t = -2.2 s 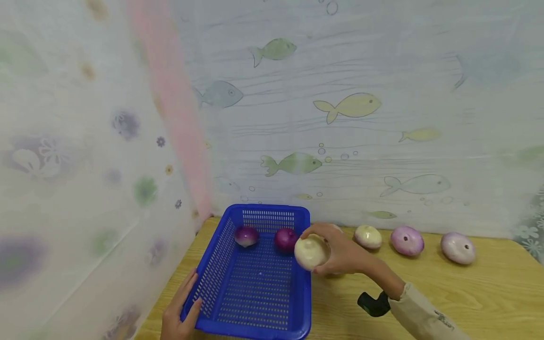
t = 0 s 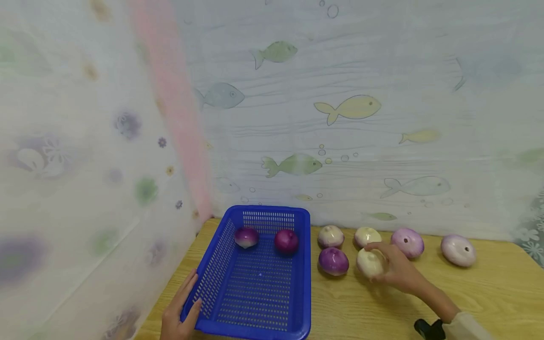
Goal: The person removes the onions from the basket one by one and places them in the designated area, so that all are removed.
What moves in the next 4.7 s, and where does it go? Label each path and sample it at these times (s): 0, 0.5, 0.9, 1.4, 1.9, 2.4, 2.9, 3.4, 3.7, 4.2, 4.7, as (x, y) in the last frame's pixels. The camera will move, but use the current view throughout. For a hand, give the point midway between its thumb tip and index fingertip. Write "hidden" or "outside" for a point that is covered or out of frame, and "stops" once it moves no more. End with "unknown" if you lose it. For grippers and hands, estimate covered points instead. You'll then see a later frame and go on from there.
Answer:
dark magenta onion: (286, 242) (286, 242) (286, 242) (286, 242) (286, 242) (286, 242) (286, 242) (286, 242) (286, 242) (276, 248) (264, 254)
right hand: (365, 264) (366, 267) (367, 260) (352, 249) (324, 240) (303, 234) (287, 231) (276, 230) (275, 234) (272, 239) (262, 252)

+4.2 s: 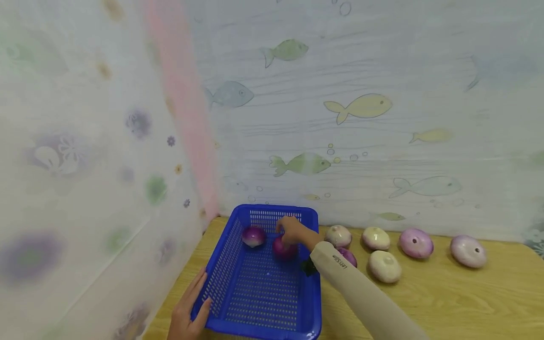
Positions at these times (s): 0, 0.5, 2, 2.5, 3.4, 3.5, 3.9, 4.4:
dark magenta onion: (285, 247) (273, 253) (261, 258) (272, 255) (321, 252) (331, 253) (356, 254) (380, 255)
right hand: (280, 239) (270, 251) (254, 261) (265, 258) (314, 256) (323, 256) (348, 256) (371, 258)

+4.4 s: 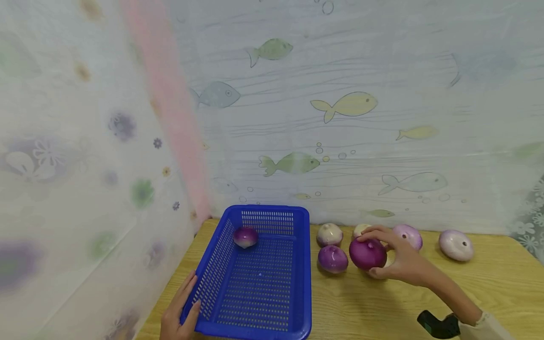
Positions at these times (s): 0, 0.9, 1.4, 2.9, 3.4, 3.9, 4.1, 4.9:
dark magenta onion: (368, 253) (400, 258) (412, 264) (410, 268) stops
right hand: (360, 256) (391, 259) (406, 262) (381, 244) (339, 232) (308, 228) (298, 227) (259, 225)

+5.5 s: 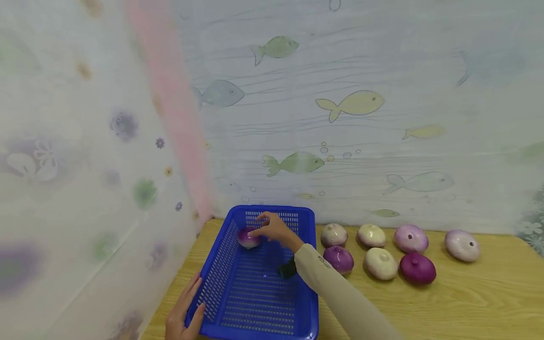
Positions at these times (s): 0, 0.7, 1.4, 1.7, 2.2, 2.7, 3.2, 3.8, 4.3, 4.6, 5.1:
purple onion with pale underside: (249, 238) (249, 236) (251, 226) (256, 221) (273, 221) (306, 223) (337, 226) (364, 233) (384, 239) (400, 245) (427, 254)
right hand: (251, 228) (244, 234) (244, 227) (249, 223) (266, 221) (298, 224) (329, 227) (355, 234) (375, 240) (390, 246) (416, 254)

